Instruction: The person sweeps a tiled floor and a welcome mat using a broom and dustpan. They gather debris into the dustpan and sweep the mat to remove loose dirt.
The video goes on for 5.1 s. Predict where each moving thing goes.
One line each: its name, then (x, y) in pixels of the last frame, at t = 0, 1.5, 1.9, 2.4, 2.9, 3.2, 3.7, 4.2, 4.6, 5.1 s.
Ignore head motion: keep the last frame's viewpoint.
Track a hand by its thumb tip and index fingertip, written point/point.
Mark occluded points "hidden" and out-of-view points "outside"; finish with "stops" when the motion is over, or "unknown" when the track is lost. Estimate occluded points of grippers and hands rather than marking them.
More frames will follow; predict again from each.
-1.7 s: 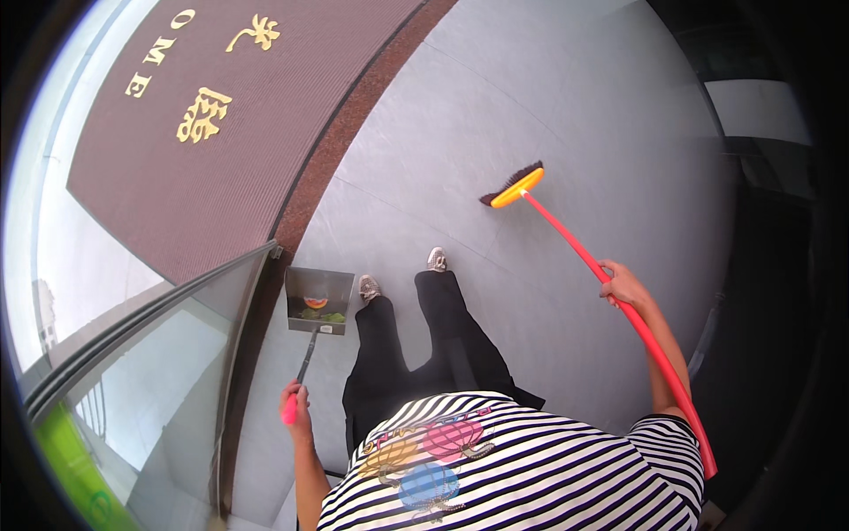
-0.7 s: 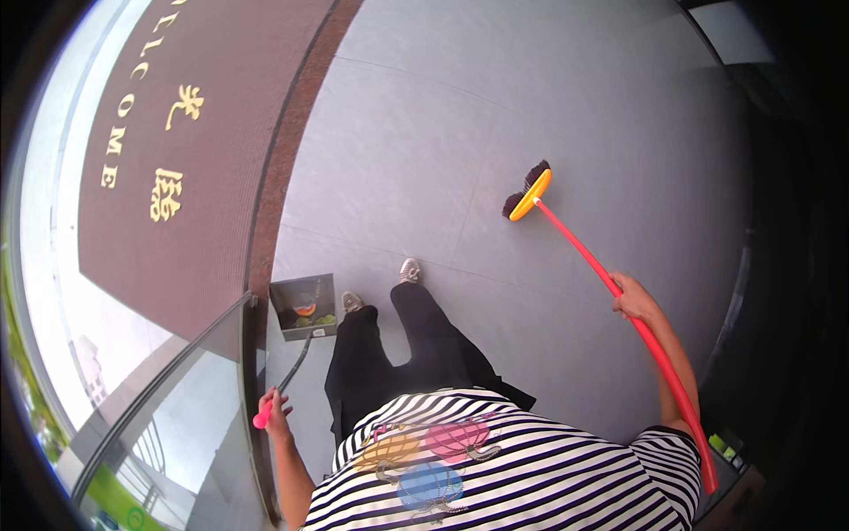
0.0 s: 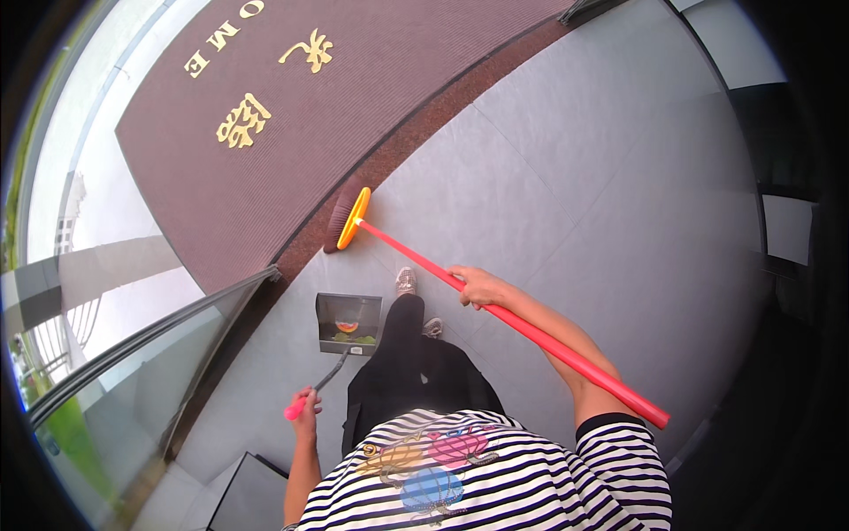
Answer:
broom with red handle: (431, 267) (598, 403) (473, 346) (494, 421) (489, 516) (450, 469) outside outside (275, 530) (188, 474)
gray long-handled dustpan: (348, 332) (325, 373) (302, 390) (328, 368) (344, 385) (352, 410) (336, 460) (299, 473) (273, 475) (243, 483)
left hand: (312, 392)/(311, 391) (312, 414)/(310, 408) (303, 421)/(299, 416) (282, 413)/(283, 408) (270, 401)/(271, 392) (261, 420)/(262, 412) (237, 459)/(237, 450) (205, 456)/(207, 446) (212, 450)/(212, 445) (221, 469)/(225, 470)
right hand: (464, 300)/(450, 274) (592, 445)/(602, 426) (499, 406)/(505, 376) (489, 451)/(500, 429) outside/(486, 523) (433, 486)/(452, 464) outside outside (251, 529)/(267, 527) (177, 467)/(178, 466)

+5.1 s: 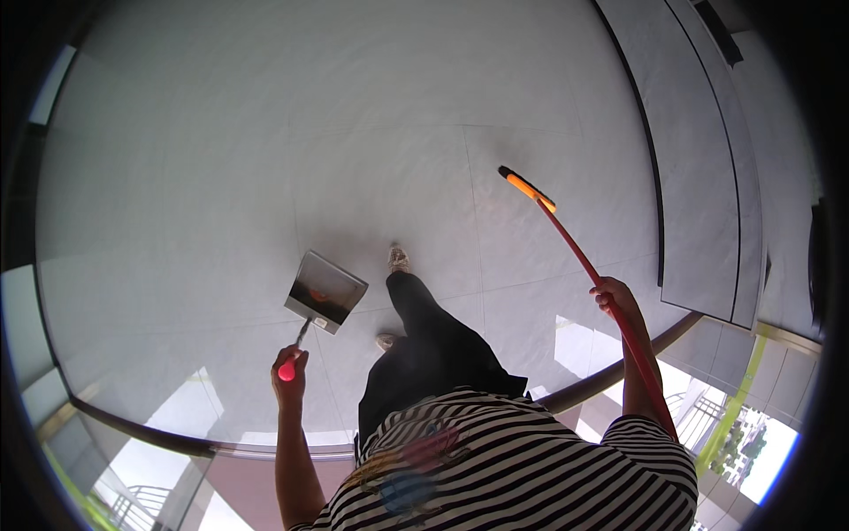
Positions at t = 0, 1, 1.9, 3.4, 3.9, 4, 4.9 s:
broom with red handle: (584, 262) (328, 495) (318, 463) (308, 392) (256, 407) (242, 387) (214, 454)
gray long-handled dustpan: (322, 297) (248, 395) (244, 368) (211, 390) (193, 374) (188, 386) (231, 484)
left hand: (302, 353)/(297, 349) (231, 393)/(227, 387) (227, 382)/(222, 377) (210, 407)/(208, 404) (211, 386)/(210, 384) (210, 392)/(208, 391) (233, 465)/(239, 464)
right hand: (598, 287)/(598, 285) outside/(347, 527) (335, 517)/(335, 500) (332, 448)/(337, 414) (299, 461)/(294, 433) (290, 448)/(285, 415) (195, 453)/(202, 441)

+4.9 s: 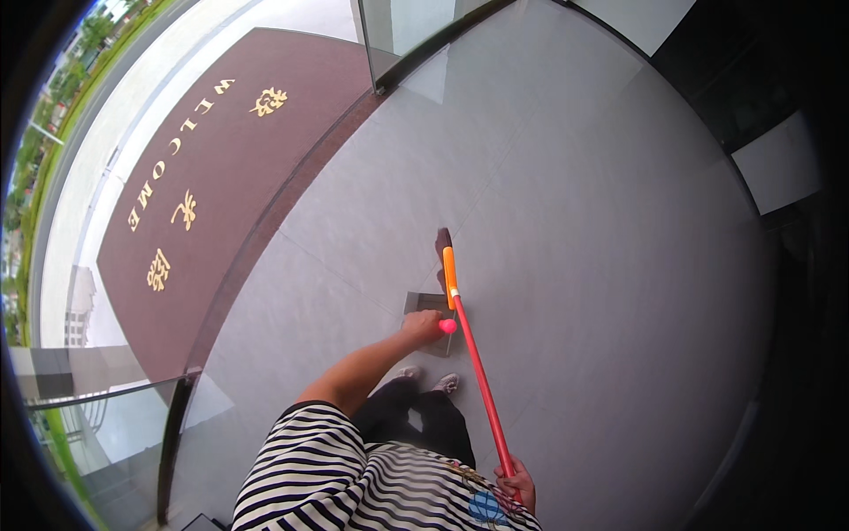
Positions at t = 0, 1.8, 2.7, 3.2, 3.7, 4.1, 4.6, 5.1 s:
broom with red handle: (482, 381) (526, 77) (518, 101) (593, 93) (593, 103) (599, 42) outside (599, 9)
gray long-handled dustpan: (431, 323) (374, 161) (376, 162) (361, 151) stops
left hand: (445, 329)/(438, 326) (369, 134)/(364, 139) (368, 140)/(353, 136) (452, 79)/(446, 83) (591, 16)/(598, 13) (609, 11)/(611, 13) outside outside
right hand: (507, 480)/(505, 454) (541, 81)/(535, 83) (549, 110)/(538, 113) (602, 100)/(599, 101) (593, 99)/(594, 100) (590, 71)/(591, 71) (566, 1)/(566, 1) (593, 22)/(593, 22)

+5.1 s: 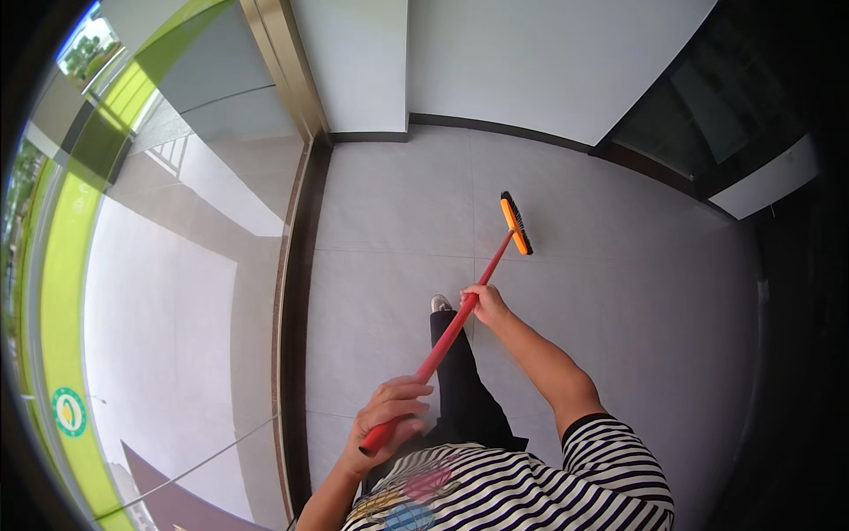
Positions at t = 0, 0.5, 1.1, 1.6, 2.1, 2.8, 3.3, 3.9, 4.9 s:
broom with red handle: (470, 303) (397, 207) (423, 136) (403, 111) (420, 125) (335, 137) (300, 116) (306, 92) (316, 132)
left hand: (428, 430)/(427, 415) (391, 210)/(383, 207) (421, 172)/(411, 161) (409, 72)/(402, 77) (425, 118)/(418, 111) (337, 138)/(331, 137) (258, 92)/(253, 105) (264, 47)/(257, 62) (309, 104)/(305, 107)
right hand: (466, 291)/(465, 295) (389, 239)/(391, 244) (418, 162)/(421, 164) (402, 155)/(404, 156) (419, 157)/(420, 157) (337, 167)/(339, 166) (309, 157)/(310, 157) (312, 137)/(312, 137) (321, 166)/(321, 167)

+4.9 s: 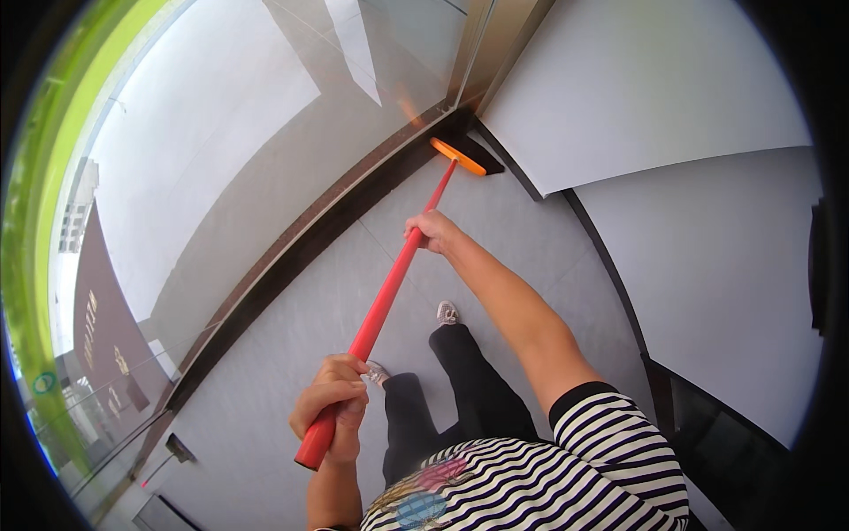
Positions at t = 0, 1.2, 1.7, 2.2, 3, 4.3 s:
broom with red handle: (409, 250) (319, 416) (238, 482) (278, 450) (200, 518) outside
left hand: (356, 403)/(350, 395) (296, 523)/(284, 520) outside outside outside outside
right hand: (405, 226)/(405, 227) (352, 351)/(352, 350) (269, 452)/(270, 452) (322, 389)/(322, 389) (218, 492)/(219, 492) (203, 513)/(203, 513)

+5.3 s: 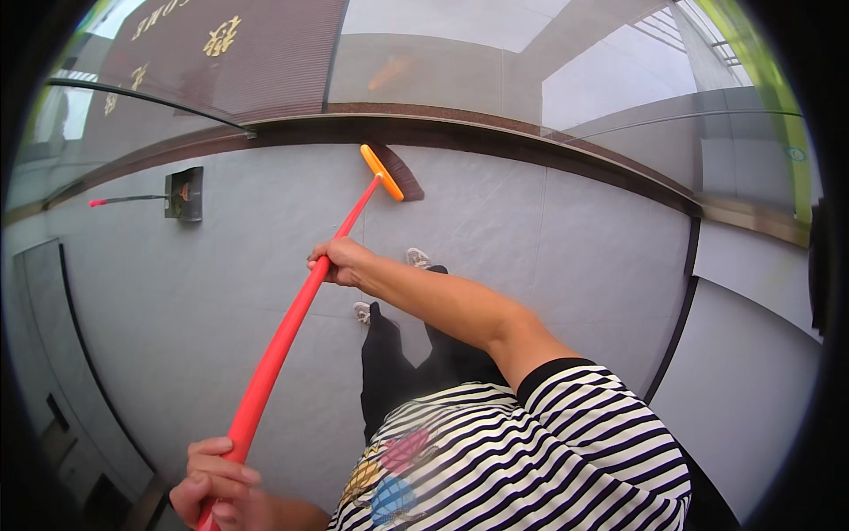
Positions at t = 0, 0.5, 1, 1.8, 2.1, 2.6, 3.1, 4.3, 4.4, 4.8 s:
broom with red handle: (318, 272) (411, 310) (219, 329) (386, 426) (254, 414) (139, 379) (377, 275) (202, 254) (201, 268) (196, 204)
left hand: (218, 518)/(193, 477) (304, 372)/(302, 350) (117, 454)/(114, 432) (320, 494)/(322, 481) (200, 514)/(195, 510) (99, 472)/(93, 465) (128, 292)/(125, 272) (122, 201)/(121, 201) (121, 201)/(120, 201) (120, 185)/(120, 185)
right hand: (314, 254)/(317, 253) (444, 276)/(445, 277) (245, 285)/(246, 284) (416, 380)/(416, 379) (292, 352)/(294, 354) (191, 328)/(194, 331) (363, 253)/(367, 254) (190, 279)/(210, 260) (188, 297)/(209, 278) (187, 236)/(204, 216)

